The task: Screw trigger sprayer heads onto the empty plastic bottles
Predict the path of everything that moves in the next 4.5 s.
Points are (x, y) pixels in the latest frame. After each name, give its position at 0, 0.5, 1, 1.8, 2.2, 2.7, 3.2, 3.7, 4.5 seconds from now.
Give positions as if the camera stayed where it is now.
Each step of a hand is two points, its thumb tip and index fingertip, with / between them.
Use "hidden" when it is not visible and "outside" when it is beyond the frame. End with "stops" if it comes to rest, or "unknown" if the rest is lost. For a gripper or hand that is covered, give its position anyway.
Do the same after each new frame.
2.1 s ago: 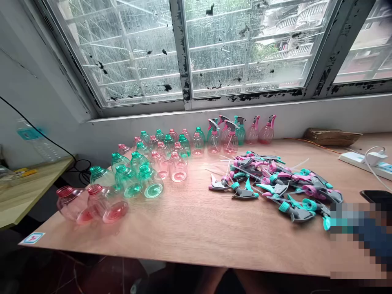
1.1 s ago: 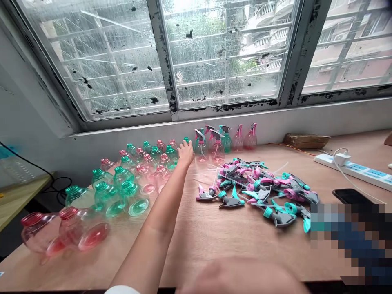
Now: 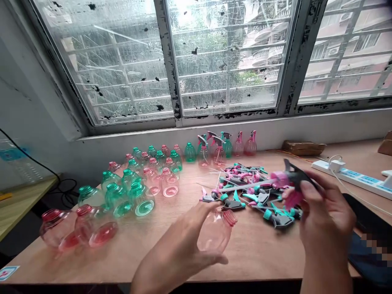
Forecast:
clear pink plastic bottle: (215, 232) (203, 233) (211, 220) (210, 218) (214, 224) (210, 221) stops
pink and grey trigger sprayer head: (295, 180) (280, 196) (241, 214) (247, 228) (248, 237) stops
left hand: (226, 261)/(227, 207) (213, 254)/(213, 210) (217, 238)/(223, 206) (219, 227)/(232, 215) (218, 235)/(203, 208) (209, 230)/(196, 208) (213, 235)/(195, 213) (212, 234)/(194, 215) (207, 230)/(195, 213)
right hand: (298, 181)/(301, 170) (283, 193)/(284, 184) (225, 218)/(224, 207) (233, 224)/(234, 208) (233, 229)/(232, 227) (235, 227)/(233, 231) (229, 236)/(232, 232) stops

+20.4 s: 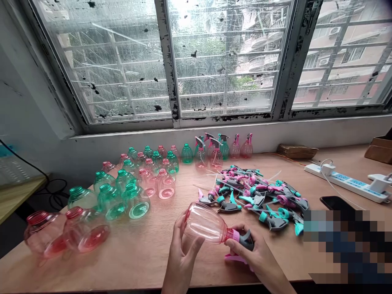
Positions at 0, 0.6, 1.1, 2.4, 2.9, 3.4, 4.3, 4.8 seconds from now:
left hand: (200, 232)/(189, 209) (199, 232)/(190, 212) (203, 238)/(191, 211) (202, 236)/(189, 213) (205, 237)/(189, 212) (206, 238)/(190, 212) (203, 235)/(192, 211) (198, 234)/(191, 215)

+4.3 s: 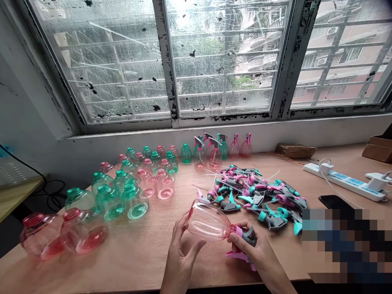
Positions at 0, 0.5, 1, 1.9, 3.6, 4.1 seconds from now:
clear pink plastic bottle: (209, 220) (210, 220) (208, 225) (212, 224) (202, 254) (205, 274)
pink and grey trigger sprayer head: (246, 237) (247, 237) (245, 240) (247, 240) (249, 272) hidden
left hand: (202, 236)/(191, 212) (198, 234)/(191, 216) (199, 237)/(190, 219) (206, 241)/(194, 219) (172, 252)/(181, 217) outside/(179, 288)
right hand: (230, 233)/(232, 234) (231, 233)/(233, 233) (229, 236)/(231, 237) (235, 231)/(234, 235) (225, 287)/(228, 266) unknown

